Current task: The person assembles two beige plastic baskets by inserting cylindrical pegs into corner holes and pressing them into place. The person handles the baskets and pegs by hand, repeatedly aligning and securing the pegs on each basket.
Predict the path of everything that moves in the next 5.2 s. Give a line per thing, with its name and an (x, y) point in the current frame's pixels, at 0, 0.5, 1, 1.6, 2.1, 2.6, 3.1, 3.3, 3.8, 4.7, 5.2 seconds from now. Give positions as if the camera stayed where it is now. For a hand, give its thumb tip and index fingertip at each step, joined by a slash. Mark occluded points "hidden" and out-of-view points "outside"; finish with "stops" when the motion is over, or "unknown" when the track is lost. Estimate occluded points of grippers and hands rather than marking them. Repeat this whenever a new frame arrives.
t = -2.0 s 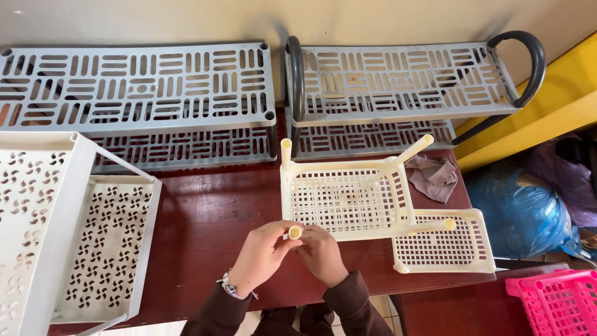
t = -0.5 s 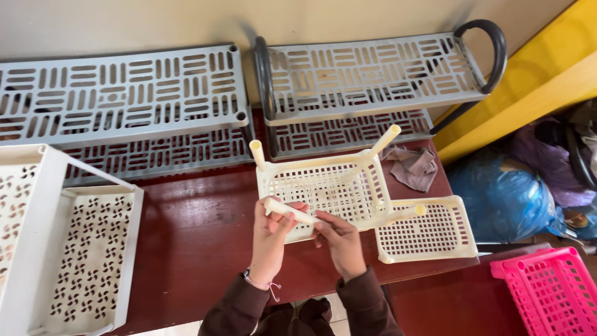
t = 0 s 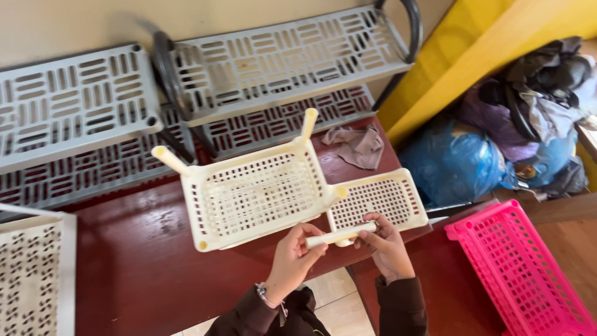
beige cylindrical peg: (340, 234) (375, 233) (377, 234) (379, 226) (380, 219) stops
beige cylindrical peg: (334, 197) (334, 197) (334, 197) (334, 197) (335, 196) (336, 197) (336, 198) (336, 199) (336, 200) (344, 203) (354, 202)
left hand: (323, 247)/(320, 236) (361, 236)/(360, 226) (362, 224)/(354, 219) (368, 235)/(368, 229) (346, 201)/(343, 177) (347, 199)/(339, 190) (346, 202)/(339, 191) (346, 202)/(338, 190) (346, 201)/(337, 196) (348, 203)/(351, 189) (358, 207)/(356, 197)
right hand: (363, 232)/(364, 221) (407, 223)/(408, 214) (396, 222)/(399, 218) (365, 208)/(365, 196) (329, 211)/(326, 193) (328, 212)/(326, 206) (326, 213)/(325, 205) (326, 214)/(325, 209) (326, 216)/(324, 209) (326, 216)/(322, 209) (376, 208)/(368, 196)

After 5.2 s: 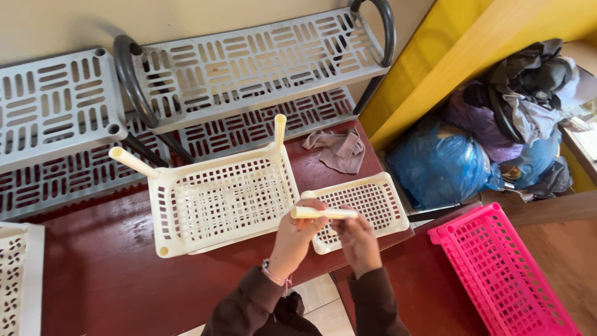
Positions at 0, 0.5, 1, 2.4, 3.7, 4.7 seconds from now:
beige cylindrical peg: (324, 213) (360, 229) (355, 225) (345, 192) stops
beige cylindrical peg: (279, 131) (279, 131) (279, 131) (282, 137) (285, 142) (284, 142)
left hand: (325, 219)/(324, 209) (348, 235)/(344, 221) (334, 221)/(332, 221) (282, 147)/(273, 117) (288, 140)/(283, 131) (290, 137)/(277, 134)
right hand: (349, 218)/(342, 205) (387, 221)/(389, 220) (373, 228)/(375, 218) (281, 161)/(285, 141) (283, 162)/(283, 154) (282, 163)/(282, 157)

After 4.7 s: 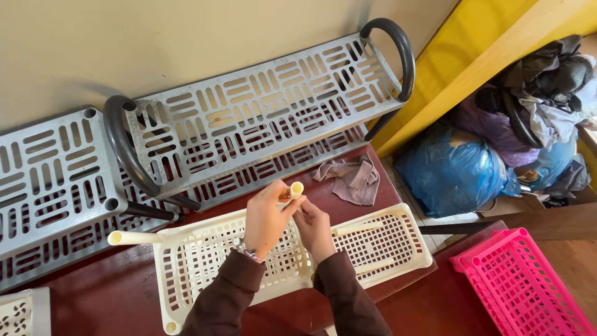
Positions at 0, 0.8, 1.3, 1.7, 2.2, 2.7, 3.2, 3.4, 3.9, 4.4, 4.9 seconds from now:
beige cylindrical peg: (295, 192) (295, 185) (293, 201) (364, 244) (367, 264) stops
beige tiered plastic basket: (232, 263) (235, 262) (234, 258) (234, 258) (234, 258) (234, 258) (234, 258) (238, 257) (237, 269) (249, 256) (247, 259)
left hand: (303, 197)/(288, 195) (302, 194)/(287, 191) (295, 213)/(273, 195) (351, 259)/(348, 244) (360, 272)/(356, 263) (355, 273)/(350, 261) (239, 293)/(230, 272) (189, 293)/(166, 275) (157, 284)/(118, 263) (153, 252)/(148, 239) (152, 252)/(148, 240)
right hand: (293, 209)/(292, 201) (293, 208)/(294, 194) (331, 200)/(319, 187) (382, 238)/(384, 227) (392, 259)/(393, 254) (397, 256)/(401, 245) (312, 259)/(321, 235) (308, 255)/(309, 226) (239, 259)/(247, 229) (177, 283)/(186, 242) (177, 282)/(185, 242)

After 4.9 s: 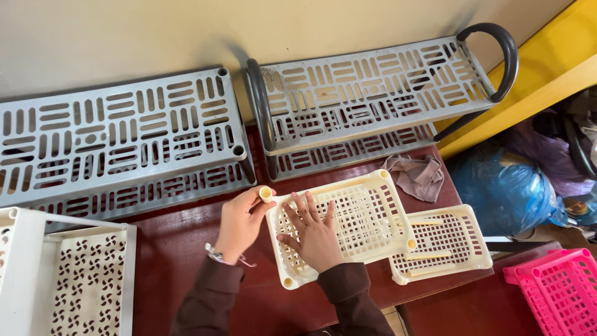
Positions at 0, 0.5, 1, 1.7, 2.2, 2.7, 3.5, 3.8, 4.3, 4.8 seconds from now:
beige cylindrical peg: (267, 195) (266, 194) (267, 196) (269, 197) (288, 206) (404, 239) (429, 263) (428, 264) (428, 238) (428, 238)
left hand: (273, 202)/(270, 191) (275, 200)/(263, 195) (278, 196)/(260, 201) (271, 197)/(273, 183) (282, 208)/(265, 184) (378, 244)/(384, 232) (415, 258)/(408, 255) (411, 259)/(403, 255) (433, 272)/(421, 248) (327, 276)/(326, 259)
right hand: (278, 237)/(286, 203) (277, 237)/(287, 204) (277, 238)/(287, 205) (276, 238)/(286, 205) (314, 226)/(308, 208) (429, 247)/(426, 230) (454, 263)/(449, 254) (455, 263)/(451, 254) (472, 238)/(469, 225) (353, 260)/(349, 242)

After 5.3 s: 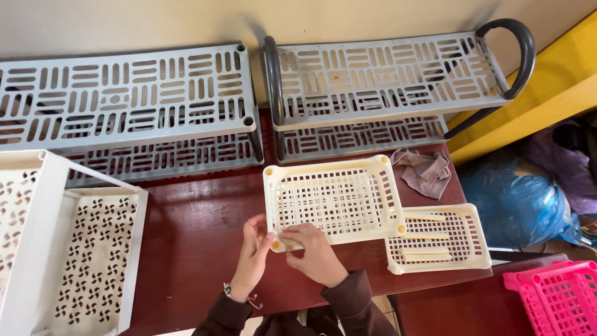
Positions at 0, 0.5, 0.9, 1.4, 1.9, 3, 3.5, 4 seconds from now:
beige tiered plastic basket: (333, 202) (335, 201) (334, 203) (334, 204) (333, 206) (341, 215) stops
left hand: (270, 234)/(265, 219) (269, 242)/(280, 233) (279, 247)/(289, 239) (282, 247)/(291, 249) (249, 194)/(259, 182) (272, 192)/(280, 188) (276, 190)/(283, 189) (276, 185)/(284, 187)
right hand: (289, 257)/(281, 237) (285, 251)/(282, 236) (285, 249)/(281, 237) (283, 251)/(279, 237) (281, 261)/(283, 245) (270, 227)/(273, 189) stops

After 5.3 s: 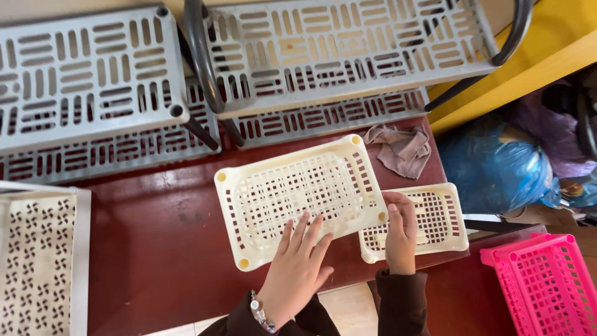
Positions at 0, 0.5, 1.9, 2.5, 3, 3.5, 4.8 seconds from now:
beige tiered plastic basket: (300, 201) (302, 202) (296, 197) (286, 205) (290, 206) (293, 206) (289, 211)
left hand: (331, 269)/(329, 235) (312, 250)/(325, 234) (303, 247)/(317, 234) (286, 258)/(300, 248) (287, 257)/(299, 250) (285, 256)/(303, 248) (283, 260)/(298, 251)
right hand: (393, 207)/(388, 196) (397, 220)/(375, 201) (390, 214)/(366, 197) (371, 178)/(365, 165) (371, 164)/(351, 164) (371, 164)/(352, 165) (364, 183)/(344, 181)

